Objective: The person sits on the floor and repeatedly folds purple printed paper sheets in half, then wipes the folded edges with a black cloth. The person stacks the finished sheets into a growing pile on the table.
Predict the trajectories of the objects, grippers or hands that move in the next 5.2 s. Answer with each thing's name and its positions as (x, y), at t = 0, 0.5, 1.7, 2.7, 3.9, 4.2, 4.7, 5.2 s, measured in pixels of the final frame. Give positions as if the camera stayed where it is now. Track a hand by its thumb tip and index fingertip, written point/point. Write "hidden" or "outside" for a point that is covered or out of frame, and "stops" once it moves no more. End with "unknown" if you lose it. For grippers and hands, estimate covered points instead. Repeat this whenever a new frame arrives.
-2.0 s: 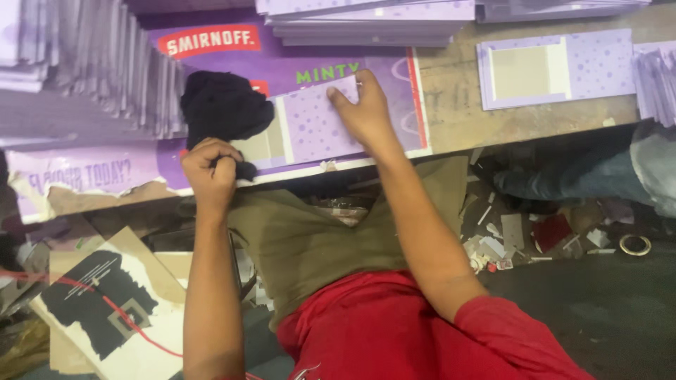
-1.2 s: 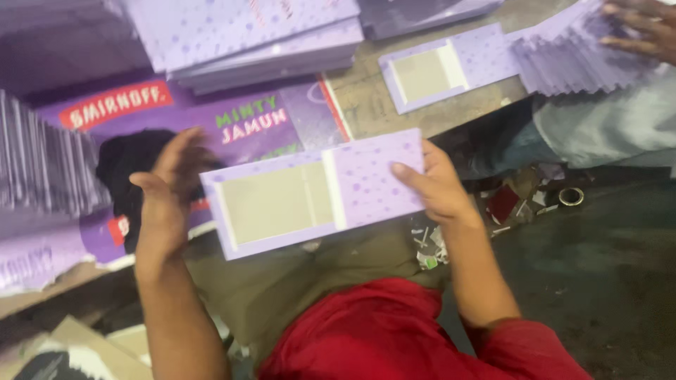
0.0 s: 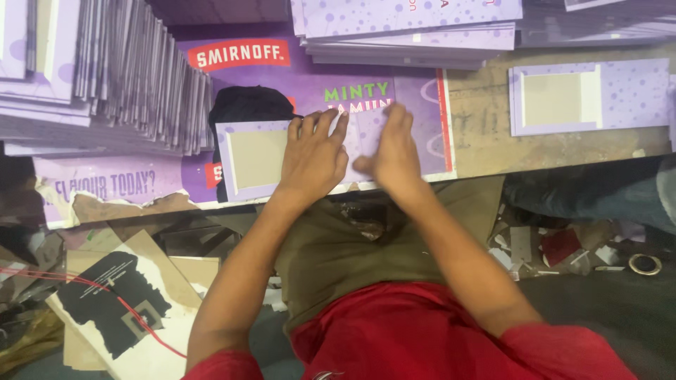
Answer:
purple dotted paper sheet: (301, 156) (307, 158) (357, 150) (352, 149) (356, 148) (354, 148) (347, 153) (348, 150)
left hand: (343, 150)/(342, 114) (342, 153)/(343, 119) (362, 130)/(362, 118) (362, 122)/(352, 103) (365, 154)/(356, 146) (364, 128)/(358, 115) (324, 160)/(283, 133) (307, 143)/(297, 146)
right hand: (358, 157)/(388, 105) (351, 119)/(384, 84) (403, 131)/(410, 112) (397, 131)/(410, 108) (399, 132)/(413, 107) (398, 130)/(414, 104) (385, 142)/(399, 105) (363, 135)/(370, 121)

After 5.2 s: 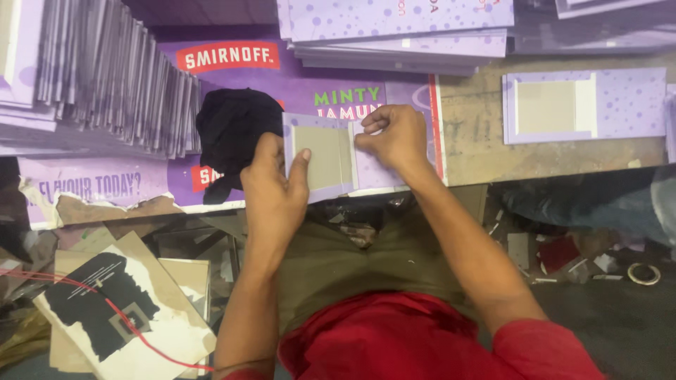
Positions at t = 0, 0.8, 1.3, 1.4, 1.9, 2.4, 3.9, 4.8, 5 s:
purple dotted paper sheet: (343, 156) (345, 161) (345, 157) (346, 161) (337, 183) (365, 213) (343, 173) (393, 169) (279, 154)
left hand: (300, 150)/(290, 153) (285, 157)/(274, 160) (280, 156)/(270, 163) (281, 160)/(273, 164) (253, 206)/(243, 189) (272, 250)/(269, 229) (358, 162)/(346, 133) (292, 205)/(223, 170) (66, 238)/outside
right hand: (360, 141)/(367, 127) (362, 169)/(375, 165) (362, 184)/(381, 184) (364, 199)/(381, 194) (408, 190)/(405, 157) (441, 236)/(444, 226) (384, 201)/(369, 168) (467, 195)/(483, 150) (394, 208)/(394, 146)

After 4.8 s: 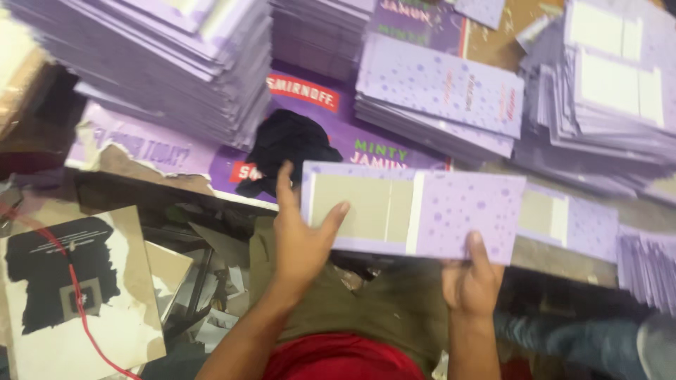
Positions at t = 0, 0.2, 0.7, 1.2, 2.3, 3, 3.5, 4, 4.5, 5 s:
black cloth: (287, 146) (287, 146) (287, 146) (287, 146) (479, 193) (490, 202) stops
purple dotted paper sheet: (410, 211) (341, 165) (275, 159) hidden outside stops
purple dotted paper sheet: (441, 84) (441, 84) (441, 84) (441, 84) (441, 84) (447, 82) (370, 202) (335, 167) (339, 172) (338, 173)
left hand: (340, 206)/(293, 164) (216, 158)/(150, 100) (190, 153)/(165, 62) unknown
right hand: (472, 238)/(487, 208) (433, 218)/(440, 175) (340, 43)/outside (373, 157)/(380, 132) (490, 202)/(534, 184) (497, 132)/(512, 122) (415, 196)/(415, 177) (379, 173)/(403, 145) (383, 196)/(400, 178) (380, 186)/(391, 172)

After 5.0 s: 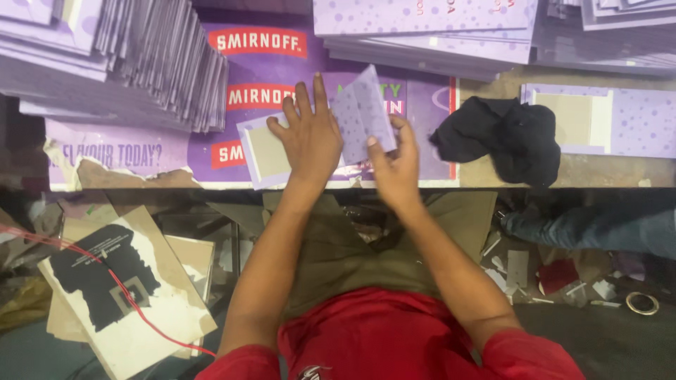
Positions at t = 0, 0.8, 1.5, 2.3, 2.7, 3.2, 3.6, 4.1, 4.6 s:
purple dotted paper sheet: (317, 137) (295, 146) (306, 142) (274, 121) stops
purple dotted paper sheet: (423, 16) (423, 16) (423, 16) outside outside (391, 156) (349, 144) (340, 142) (336, 138)
left hand: (332, 114)/(313, 77) (328, 139)/(304, 102) (329, 173)/(335, 136) (334, 29)/(315, 21) (329, 21)/(321, 7) (290, 154)/(288, 158) (355, 148)/(352, 126) (381, 145)/(374, 118) (378, 142)/(372, 115)
right hand: (372, 141)/(383, 121) (356, 151)/(357, 129) (399, 157)/(420, 136) (491, 25)/(532, 9) (525, 12)/outside (477, 144)/(487, 116) (404, 158)/(415, 151) (392, 117)/(417, 98) (387, 132)/(411, 114)

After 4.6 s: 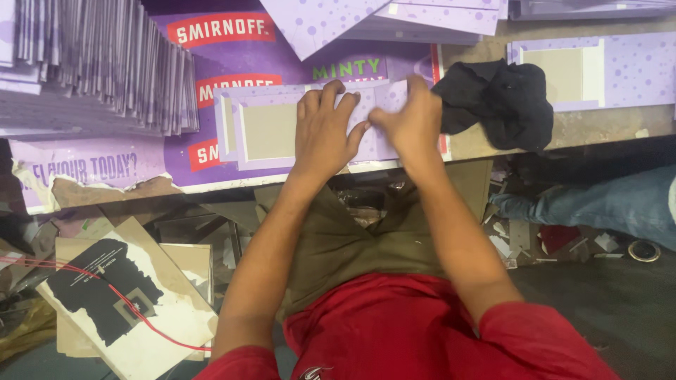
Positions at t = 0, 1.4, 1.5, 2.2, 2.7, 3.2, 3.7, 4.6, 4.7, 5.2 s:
purple dotted paper sheet: (320, 127) (326, 134) (322, 132) (299, 133) (288, 132) (290, 136) (297, 132) (319, 139) (229, 162) (229, 162)
purple dotted paper sheet: (322, 18) (322, 18) (322, 18) (322, 18) (322, 18) (322, 18) (322, 18) outside (334, 10) (315, 190)
left hand: (366, 125)/(357, 96) (342, 164)/(324, 125) (338, 174)/(312, 123) (313, 172)/(299, 109) (306, 168)/(291, 119) (311, 173)/(288, 114) (314, 173)/(283, 107) (313, 47)/(305, 36) (293, 101)/(283, 83) (213, 144)/(205, 163)
right hand: (375, 112)/(399, 89) (382, 141)/(387, 108) (378, 138)/(381, 102) (360, 134)/(382, 112) (328, 145)/(337, 118) (342, 143)/(344, 104) (338, 129)/(349, 97) (367, 144)/(390, 114) (437, 138)/(431, 88) (438, 103)/(417, 84)

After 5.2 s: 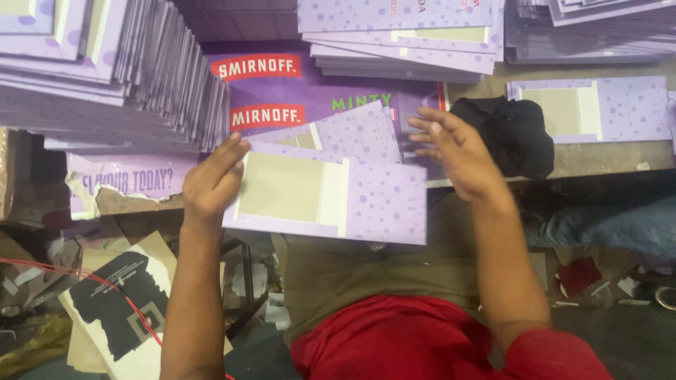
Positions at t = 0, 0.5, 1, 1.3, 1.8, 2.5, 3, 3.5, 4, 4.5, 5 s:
purple dotted paper sheet: (325, 195) (339, 153) (318, 153) (320, 153) (314, 155) (333, 148) (331, 145) (332, 167) (318, 164) stops
left hand: (239, 157)/(231, 174) (262, 172)/(267, 156) (363, 176)/(356, 136) (339, 156)/(330, 129) (332, 161)/(325, 127) (347, 151)/(330, 124) (338, 136)/(325, 102) (367, 187)/(353, 150) (363, 189)/(346, 140) stops
right hand: (432, 127)/(415, 113) (386, 141)/(391, 119) (373, 147)/(380, 112) (374, 149)/(370, 118) (351, 165)/(357, 136) (394, 150)/(392, 139) (390, 150)/(388, 139) (385, 158)/(383, 145) (369, 143)/(372, 120) (370, 147)/(379, 120) (362, 126)/(379, 102)

